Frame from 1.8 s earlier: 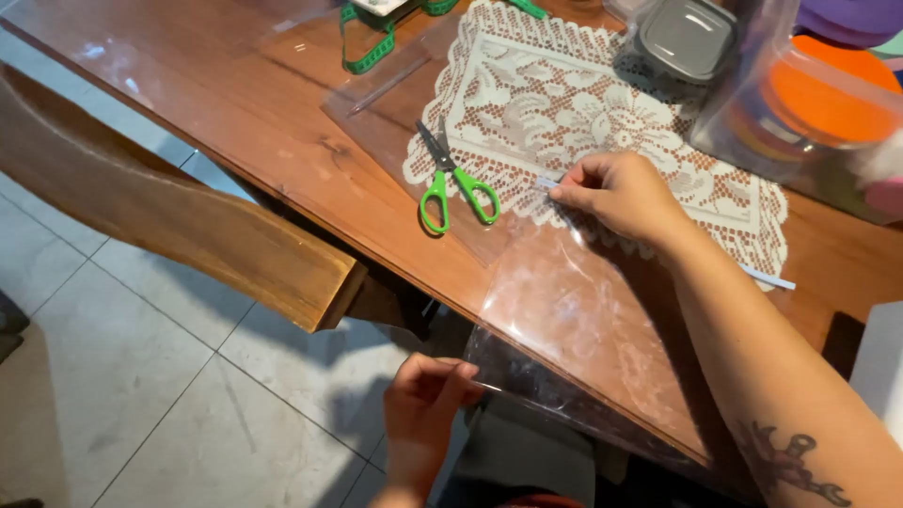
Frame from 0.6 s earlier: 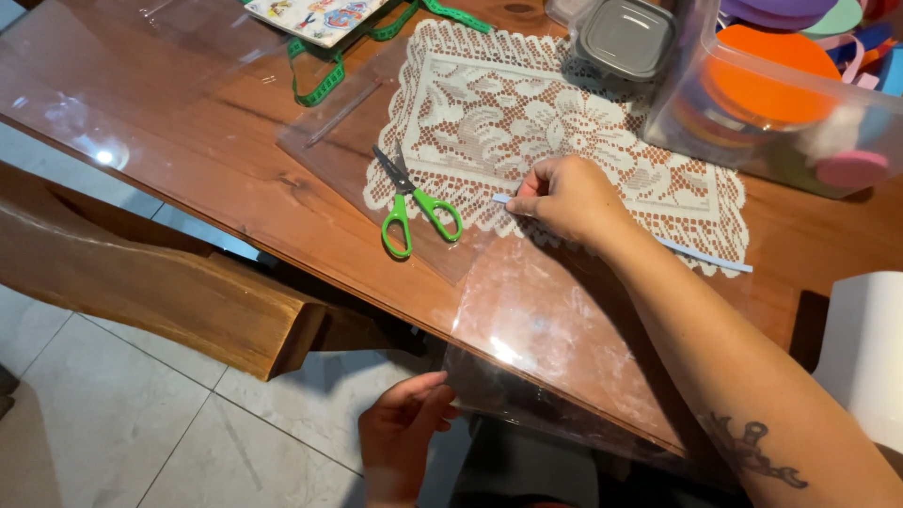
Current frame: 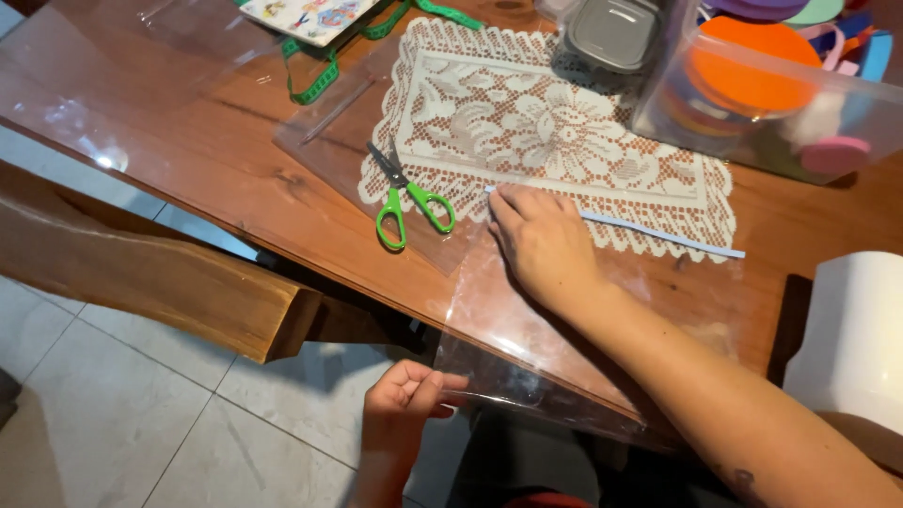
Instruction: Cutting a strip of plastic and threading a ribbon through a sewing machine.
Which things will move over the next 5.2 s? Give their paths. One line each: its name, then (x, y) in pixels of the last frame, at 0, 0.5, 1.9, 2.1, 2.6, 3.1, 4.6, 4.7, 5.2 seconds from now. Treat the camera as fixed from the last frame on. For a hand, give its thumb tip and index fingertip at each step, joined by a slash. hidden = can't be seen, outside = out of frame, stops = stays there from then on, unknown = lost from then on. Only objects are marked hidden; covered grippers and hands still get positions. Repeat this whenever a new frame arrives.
clear plastic sheet with light blue ribbon edge: (581, 322) (580, 319) (584, 321) (588, 320) (580, 317) (579, 317) (562, 251) (560, 258) (579, 266)
green-handled scissors: (402, 192) (402, 192) (402, 192) (405, 186) (406, 149) (346, 138) (341, 147) stops
folded spare clear plastic sheet: (360, 150) (360, 150) (360, 150) (352, 137) (315, 92) (277, 91) (281, 107) stops
clear pen: (339, 110) (339, 110) (339, 110) (339, 110) (342, 106) (345, 101) (357, 108) stops
left hand: (439, 376)/(445, 386) (448, 351)/(458, 354) (409, 203)/(318, 198) (383, 178)/(299, 180) (387, 125)/(351, 98) (337, 122)/(224, 144) (491, 164)/(493, 159) (467, 169)/(450, 131) (538, 331)/(542, 272)
right hand: (491, 225)/(492, 196) (484, 254)/(498, 195) (482, 303)/(486, 241) (481, 306)/(486, 241) (481, 304)/(486, 241) (483, 301)/(485, 238) (618, 381)/(602, 331) (595, 384)/(610, 337) (561, 435)/(576, 343)

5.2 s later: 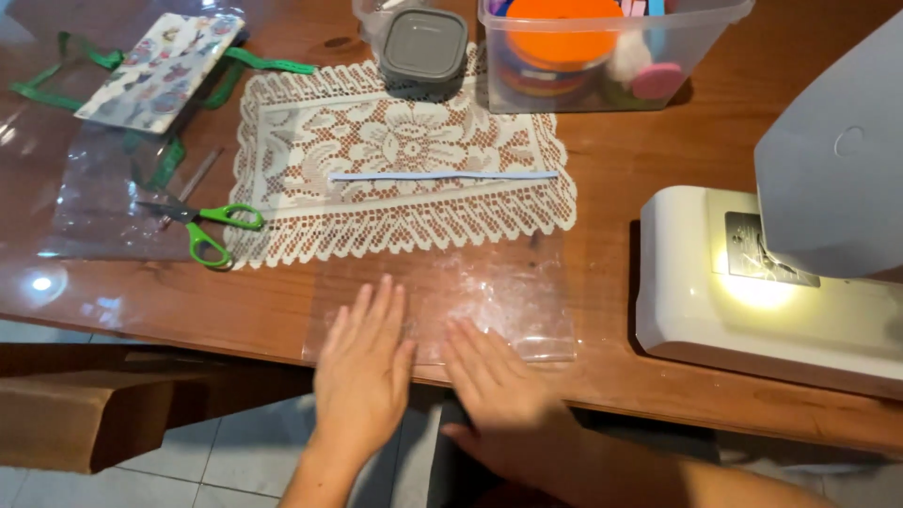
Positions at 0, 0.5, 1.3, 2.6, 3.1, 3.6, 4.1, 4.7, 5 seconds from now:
left hand: (411, 343)/(400, 287) (350, 367)/(328, 311) (352, 419)/(343, 366) (380, 205)/(366, 171) (347, 212)/(326, 179) (420, 383)/(411, 317) (376, 393)/(347, 324) (467, 405)/(449, 342) (416, 404)/(393, 351)
right hand: (434, 437)/(442, 344) (547, 417)/(566, 357) (516, 394)/(513, 367) (451, 225)/(503, 176) (493, 213)/(548, 175) (462, 432)/(468, 344) (513, 421)/(527, 349) (455, 318)/(474, 253) (502, 289)/(522, 233)

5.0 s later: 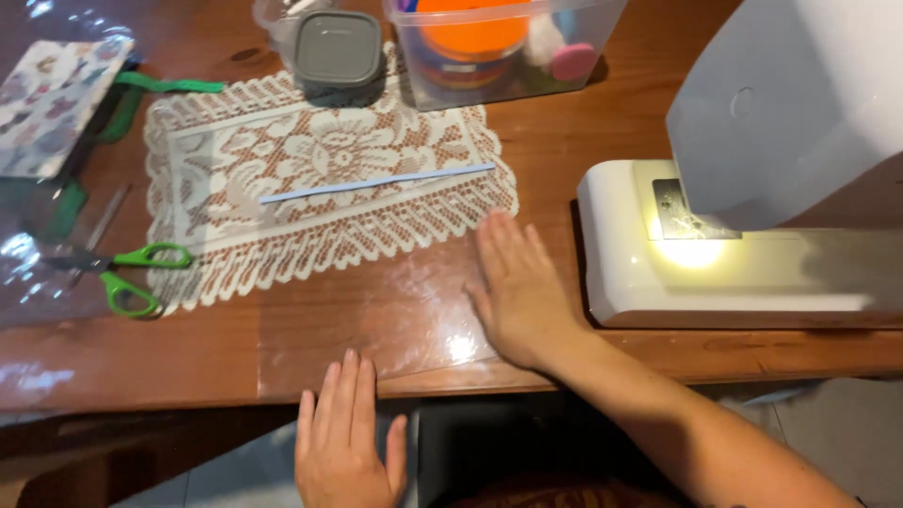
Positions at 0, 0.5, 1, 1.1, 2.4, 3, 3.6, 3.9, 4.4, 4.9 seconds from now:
left hand: (399, 414)/(366, 364) (508, 364)/(532, 313) (506, 233)/(523, 189) (506, 233)/(524, 189) (518, 360)/(516, 297) (327, 308)/(275, 267) (493, 312)/(498, 257) (519, 336)/(532, 286) (518, 347)/(530, 285) (506, 359)/(526, 287)
right hand: (467, 282)/(478, 223) (494, 388)/(491, 365) (495, 387)/(493, 352) (491, 371)/(490, 330) (566, 339)/(538, 319) (542, 357)/(542, 312) (570, 336)/(539, 314) (572, 332)/(541, 313) (552, 303)/(551, 326) (534, 309)/(541, 326)

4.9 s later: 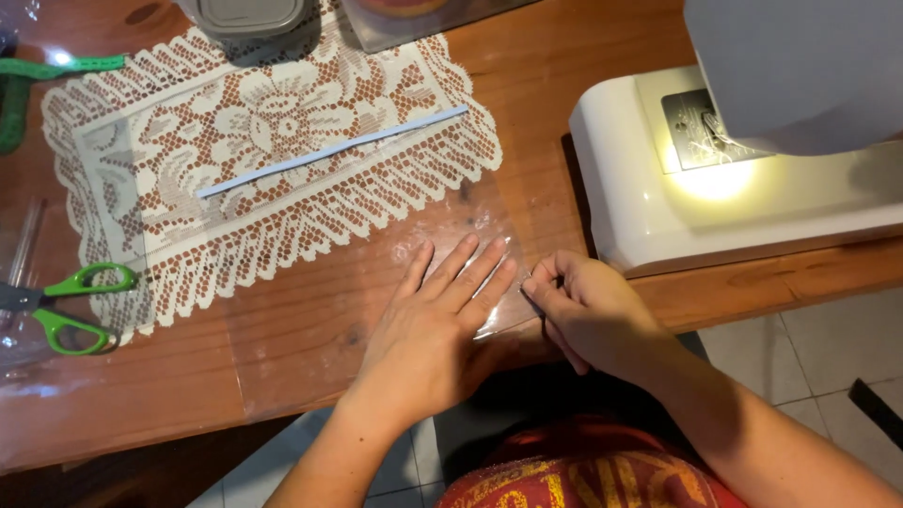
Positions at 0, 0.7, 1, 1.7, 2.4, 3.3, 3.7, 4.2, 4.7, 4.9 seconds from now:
left hand: (504, 347)/(514, 265) (533, 392)/(545, 289) (533, 379)/(530, 340) (463, 403)/(434, 373) (527, 396)/(528, 312) (502, 174)/(479, 108) (472, 149)/(462, 89) (358, 171)/(321, 115) (258, 208)/(173, 187) (256, 274)/(155, 256)
right hand: (528, 283)/(538, 301) (563, 300)/(574, 319) (539, 337)/(504, 306) (516, 374)/(489, 341) (528, 386)/(516, 346) (533, 390)/(519, 341) (532, 382)/(515, 337) (536, 369)/(521, 333) (541, 357)/(524, 325) (550, 349)/(528, 324)

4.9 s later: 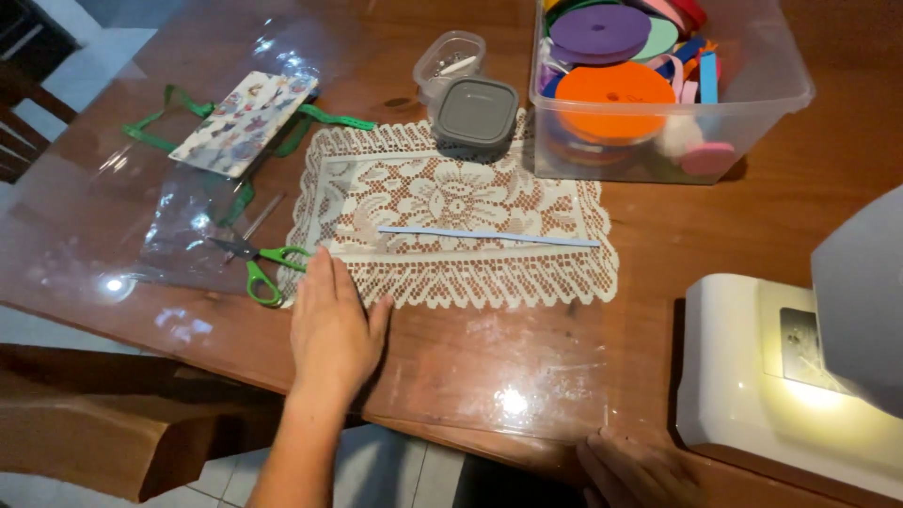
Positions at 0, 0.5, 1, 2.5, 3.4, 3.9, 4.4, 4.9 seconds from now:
clear plastic sheet with light blue ribbon edge: (480, 329) (468, 329) (469, 341) (309, 330) (462, 348) (477, 320) (483, 347) (466, 349)
left hand: (389, 299)/(335, 258) (343, 398)/(322, 379) (336, 386)/(353, 407) unknown
right hand: (594, 481)/(583, 445) (574, 441)/(566, 421) (551, 447)/(559, 431) (532, 330)/(654, 118) (571, 262)/(560, 271) (545, 219)/(549, 213) (463, 319)/(477, 286) (363, 310)/(374, 292)

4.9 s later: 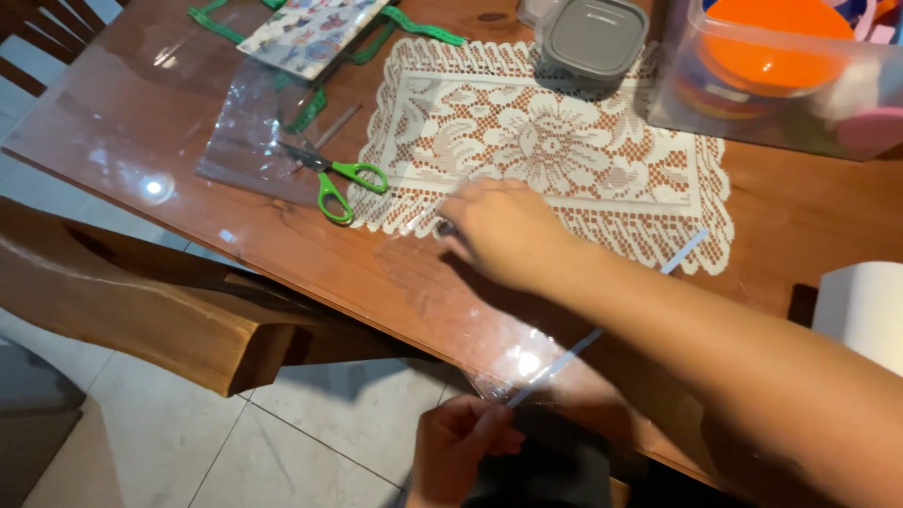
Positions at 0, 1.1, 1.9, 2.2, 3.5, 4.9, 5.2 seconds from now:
clear plastic sheet with light blue ribbon edge: (557, 303) (566, 320) (559, 311) (557, 309) (556, 312) (551, 321) (550, 320)
green-handled scissors: (329, 169) (416, 223) (562, 496) (550, 481) (562, 476) (544, 476) (535, 468)
left hand: (505, 410)/(507, 420) (499, 420)/(500, 434) (502, 420)/(504, 431) (503, 422)/(505, 428) (503, 427)/(496, 445) (503, 445)/(498, 462) (507, 456)/(499, 471)
right hand: (445, 246)/(458, 228) (439, 214)/(440, 202) outside outside outside outside outside

